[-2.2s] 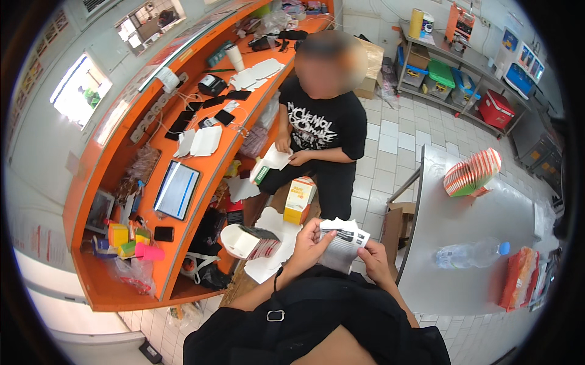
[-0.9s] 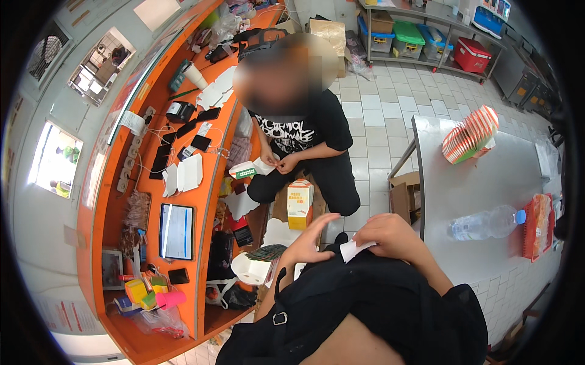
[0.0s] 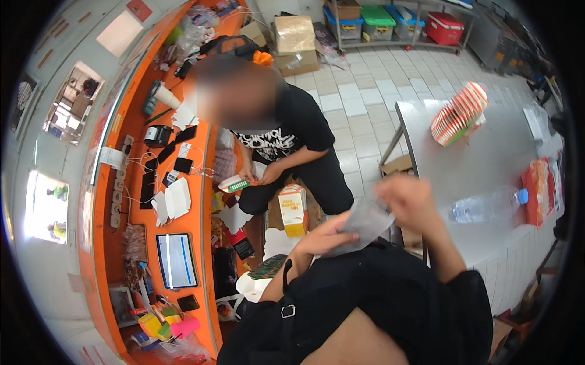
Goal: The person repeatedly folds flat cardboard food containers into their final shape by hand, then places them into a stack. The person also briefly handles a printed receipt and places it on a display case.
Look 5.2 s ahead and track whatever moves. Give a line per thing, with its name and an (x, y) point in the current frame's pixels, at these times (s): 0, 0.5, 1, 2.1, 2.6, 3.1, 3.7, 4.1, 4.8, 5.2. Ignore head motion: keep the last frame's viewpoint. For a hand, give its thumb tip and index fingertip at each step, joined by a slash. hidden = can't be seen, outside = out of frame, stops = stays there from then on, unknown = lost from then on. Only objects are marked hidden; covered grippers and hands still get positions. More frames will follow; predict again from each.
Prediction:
long white printed receipt: (364, 224) (389, 186) (382, 189) (365, 237) (362, 240) (353, 235) (346, 246) (343, 250) (344, 231) (347, 220)
left hand: (359, 236)/(369, 213) (349, 249)/(358, 222) (341, 243)/(341, 211) (350, 232)/(343, 230) (344, 230)/(342, 225) (342, 227)/(342, 224) (355, 236)/(347, 232) (358, 246)/(353, 232) (348, 232)/(351, 209) (354, 219)/(357, 198)
right hand: (380, 196)/(380, 191) (417, 112)/(419, 103) (424, 125)/(427, 114) (366, 218)/(372, 202) (368, 220)/(371, 206) (366, 222)/(364, 205) (370, 238)/(368, 237) (364, 241)/(362, 239) (353, 227)/(351, 228) (360, 220)/(358, 218)

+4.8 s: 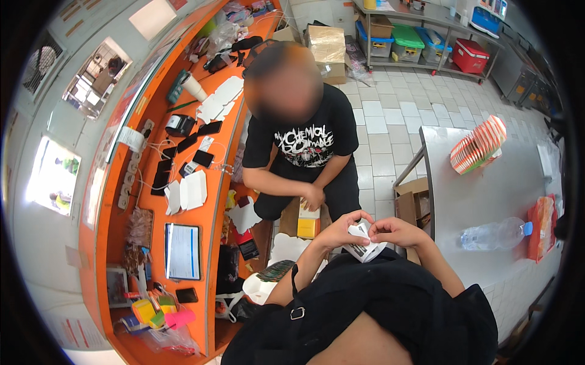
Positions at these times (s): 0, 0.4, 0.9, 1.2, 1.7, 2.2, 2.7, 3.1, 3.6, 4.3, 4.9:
long white printed receipt: (364, 244) (366, 234) (377, 224) (392, 215) (429, 195) (449, 141) (458, 146) (440, 102) (422, 75) (457, 94) (481, 74)
stack of orange-and-white striped food containers: (477, 145) (477, 145) (477, 145) (477, 145) (477, 145) (477, 145) (477, 145) (477, 145) (483, 142) (485, 139) (496, 105)
left hand: (367, 245)/(372, 223) (373, 234)/(378, 213) (386, 224)/(392, 205) (403, 215)/(410, 194) (437, 184)/(437, 167) (454, 142)/(448, 115) (466, 140)/(461, 116) (443, 89)/(438, 73) (428, 70)/(428, 64) (468, 100)/(472, 103) (492, 60)/(497, 66)
right hand: (373, 240)/(370, 241) (379, 234)/(376, 232) (391, 223)/(386, 223) (405, 212)/(404, 213) (441, 183)/(441, 185) (468, 150)/(468, 149) (458, 166)/(456, 161) (474, 165)/(479, 168) (487, 129)/(503, 120) (480, 131)/(485, 134) (464, 75)/(471, 83)

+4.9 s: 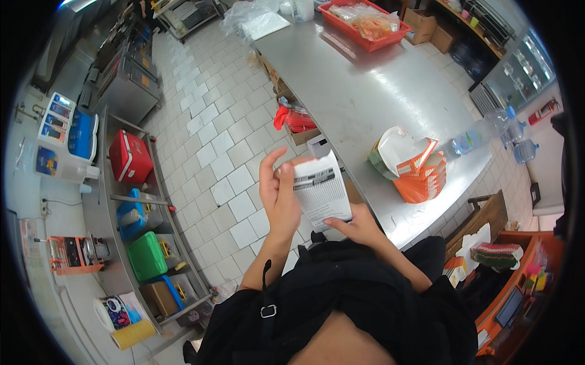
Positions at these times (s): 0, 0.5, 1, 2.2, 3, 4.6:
long white printed receipt: (321, 190) (339, 113) (246, 78) (146, 76) (157, 12) outside
long white printed receipt: hidden hidden hidden (153, 66) hidden outside
left hand: (286, 163)/(283, 144) (310, 145)/(310, 118) (225, 103)/(218, 89) (147, 76)/(151, 80) (151, 16)/(153, 13) outside
right hand: (327, 225)/(326, 206) (344, 108)/(338, 97) (243, 44)/(240, 44) (144, 68)/(148, 58) (152, 9)/(155, 1) outside

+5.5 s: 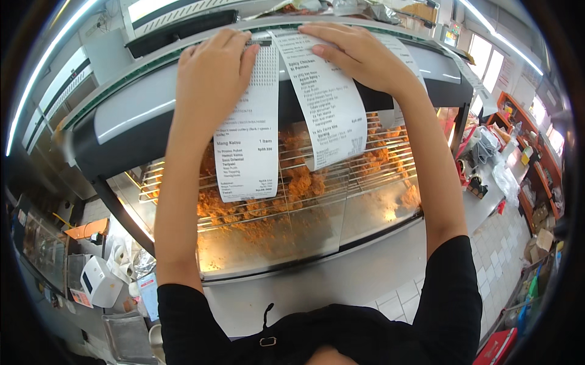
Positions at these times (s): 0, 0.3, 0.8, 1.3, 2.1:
long white printed receipt: (248, 123) (247, 114) (247, 112) (269, 106) (236, 113)
long white printed receipt: (324, 100) (309, 93) (327, 91) (350, 104) (350, 104)
left hand: (259, 56)/(245, 41) (250, 41)/(228, 32) (258, 37)/(229, 30) (281, 32)/(261, 19) (348, 345)/(348, 336)
right hand: (315, 49)/(312, 23) (298, 50)/(307, 22) (306, 45)/(322, 24) (303, 35)/(321, 16) (386, 330)/(391, 324)

